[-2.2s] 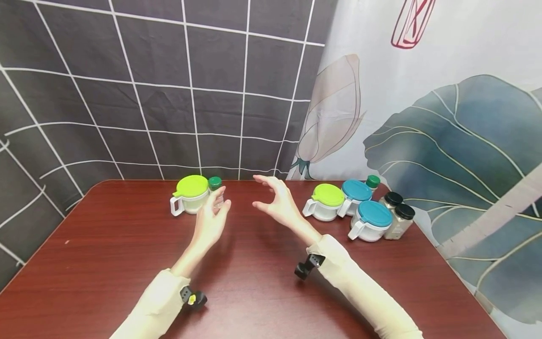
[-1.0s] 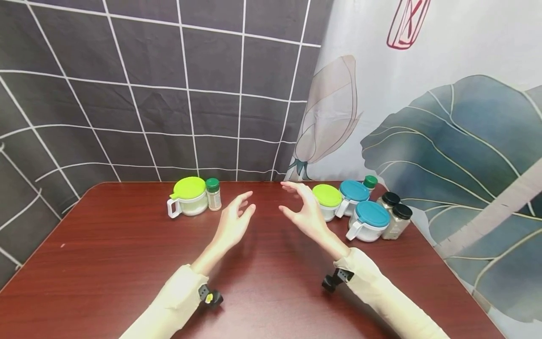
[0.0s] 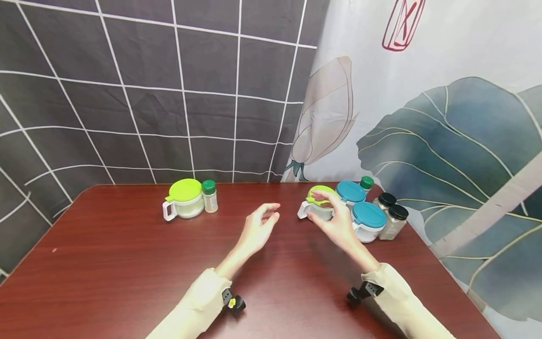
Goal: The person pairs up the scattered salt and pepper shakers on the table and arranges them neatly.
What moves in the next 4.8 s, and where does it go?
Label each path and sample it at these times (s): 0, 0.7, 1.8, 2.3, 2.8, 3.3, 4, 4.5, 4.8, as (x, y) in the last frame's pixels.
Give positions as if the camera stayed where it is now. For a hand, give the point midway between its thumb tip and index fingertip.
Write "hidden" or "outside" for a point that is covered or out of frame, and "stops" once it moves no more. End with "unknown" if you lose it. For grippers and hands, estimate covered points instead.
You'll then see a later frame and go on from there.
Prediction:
left hand: (282, 210) (296, 213) (322, 220) (327, 219) (334, 218) (344, 217) (351, 223) (355, 228) (357, 230)
right hand: (315, 204) (334, 208) (366, 204) (371, 195) (380, 194) (389, 194) (401, 200) (401, 203) (402, 206)

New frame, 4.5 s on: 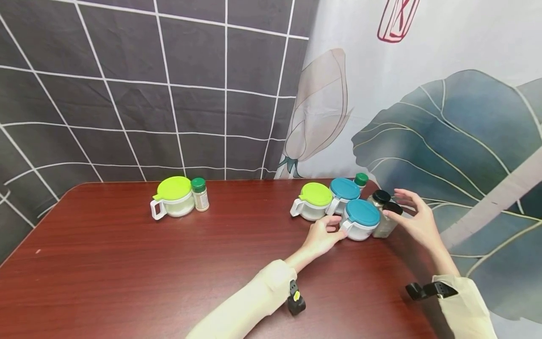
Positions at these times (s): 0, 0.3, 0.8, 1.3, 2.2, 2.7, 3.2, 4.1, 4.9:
white seasoning pot with blue lid: (361, 219) (361, 219) (361, 219) (360, 221) (357, 224) (355, 225) (354, 226) (352, 226) (348, 226)
glass shaker with black cap: (386, 222) (386, 222) (386, 222) (387, 225) (388, 226) (387, 228) (386, 231) (380, 229) (378, 230)
left hand: (349, 226) (351, 229) (352, 229) (351, 232) (348, 233) (344, 228) (341, 226) (340, 224) (335, 222)
right hand: (396, 201) (396, 204) (396, 206) (395, 209) (394, 216) (391, 219) (389, 218) (387, 218) (383, 218)

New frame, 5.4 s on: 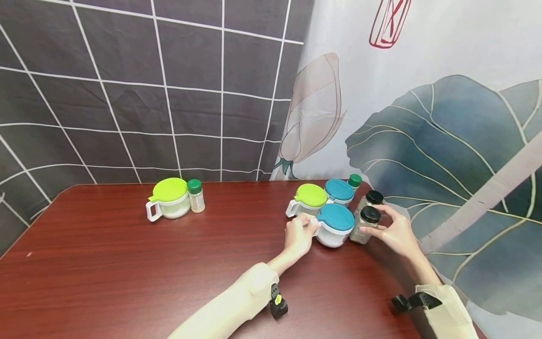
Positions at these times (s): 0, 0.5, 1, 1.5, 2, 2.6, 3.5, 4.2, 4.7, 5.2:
white seasoning pot with blue lid: (335, 225) (328, 226) (322, 226) (316, 226) (307, 225) (302, 225) (285, 222) (272, 221) (263, 220) (255, 220)
glass shaker with black cap: (365, 225) (360, 226) (353, 227) (346, 226) (339, 226) (332, 224) (320, 223) (308, 222) (302, 220) (294, 220)
left hand: (322, 222) (316, 224) (309, 224) (302, 224) (294, 223) (289, 223) (272, 222) (259, 221) (249, 221) (241, 221)
right hand: (370, 218) (366, 220) (359, 221) (351, 219) (344, 219) (336, 218) (325, 216) (312, 216) (306, 215) (298, 214)

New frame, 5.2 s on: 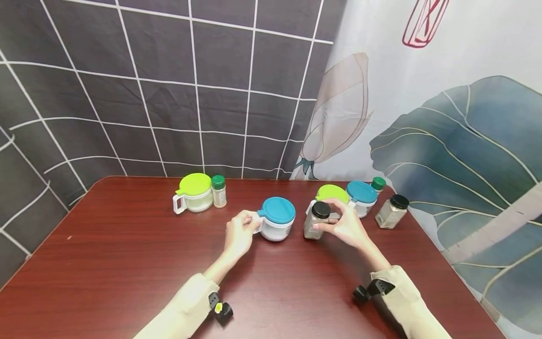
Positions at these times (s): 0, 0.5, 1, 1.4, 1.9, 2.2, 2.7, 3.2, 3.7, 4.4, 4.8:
white seasoning pot with blue lid: (277, 218) (271, 214) (268, 212) (266, 210) (263, 206) (262, 204) (261, 200) (259, 198) stops
glass shaker with black cap: (316, 220) (308, 218) (302, 215) (297, 212) (293, 208) (290, 205) (288, 203) (285, 200) (283, 198) stops
left hand: (263, 219) (257, 216) (254, 213) (253, 211) (250, 209) (249, 206) (248, 203) (247, 200) stops
right hand: (320, 215) (313, 212) (305, 210) (300, 208) (297, 203) (293, 201) (291, 197) (288, 195) (286, 192) stops

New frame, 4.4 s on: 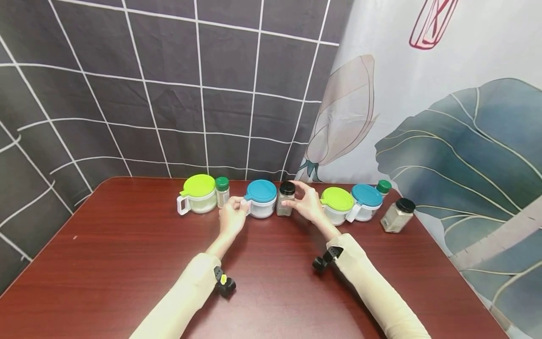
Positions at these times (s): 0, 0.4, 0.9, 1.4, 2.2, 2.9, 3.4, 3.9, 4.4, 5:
left hand: (249, 201) (249, 200) (249, 199) (247, 198) (248, 198) (247, 197) (247, 196) (246, 193) (253, 191) (270, 197)
right hand: (289, 192) (288, 192) (288, 191) (287, 189) (287, 189) (286, 189) (288, 188) (290, 188) (294, 190) (303, 192)

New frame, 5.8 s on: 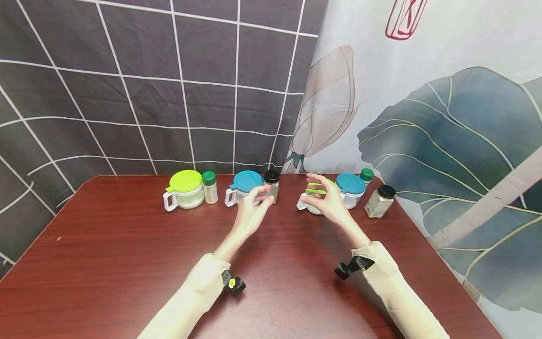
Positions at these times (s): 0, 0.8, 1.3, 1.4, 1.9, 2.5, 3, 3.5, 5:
left hand: (275, 192) (291, 198) (294, 200) (295, 200) (298, 198) (301, 196) (302, 192) (303, 192) (309, 195)
right hand: (308, 186) (325, 190) (336, 191) (339, 190) (347, 187) (354, 185) (361, 181) (364, 175) (374, 166)

